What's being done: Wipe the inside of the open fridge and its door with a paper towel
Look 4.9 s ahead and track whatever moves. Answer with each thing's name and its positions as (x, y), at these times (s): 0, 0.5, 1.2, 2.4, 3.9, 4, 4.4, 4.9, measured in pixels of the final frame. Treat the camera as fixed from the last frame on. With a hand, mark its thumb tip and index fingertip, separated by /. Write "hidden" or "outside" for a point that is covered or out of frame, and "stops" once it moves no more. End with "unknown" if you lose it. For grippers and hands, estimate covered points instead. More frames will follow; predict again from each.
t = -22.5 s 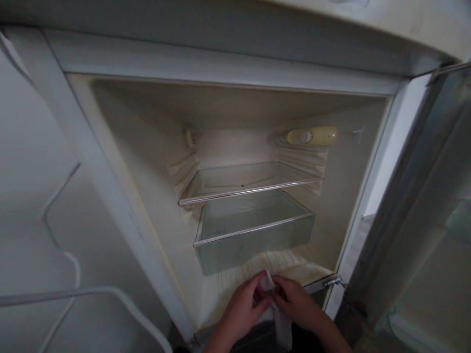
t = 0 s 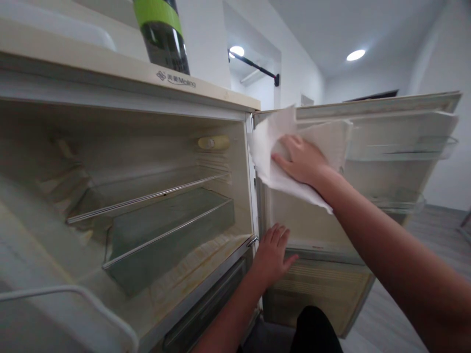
white paper towel: (294, 159) (293, 184) (310, 188) (296, 176) (293, 157) (298, 158) (276, 189) (287, 187)
left hand: (297, 260)/(292, 237) (292, 255)/(292, 253) (291, 254)/(291, 253) stops
right hand: (270, 162)/(276, 159) (273, 182)/(276, 180) (292, 186)/(301, 182) (291, 160)/(298, 173) (287, 163)/(275, 149) (294, 158)/(282, 148) (277, 202)/(262, 186) (289, 184)/(278, 169)

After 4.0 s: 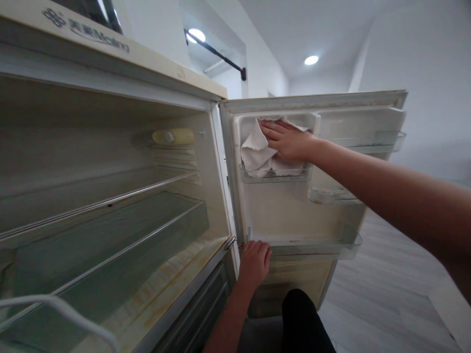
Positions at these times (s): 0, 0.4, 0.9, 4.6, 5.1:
white paper towel: (271, 152) (252, 187) (262, 184) hidden (343, 130)
left hand: (269, 252)/(270, 251) (269, 252)/(270, 251) (268, 252)/(269, 251) (290, 257)/(278, 260) (289, 258)/(278, 260)
right hand: (267, 153)/(254, 142) (253, 201)/(236, 185) (264, 180)/(252, 165) unknown

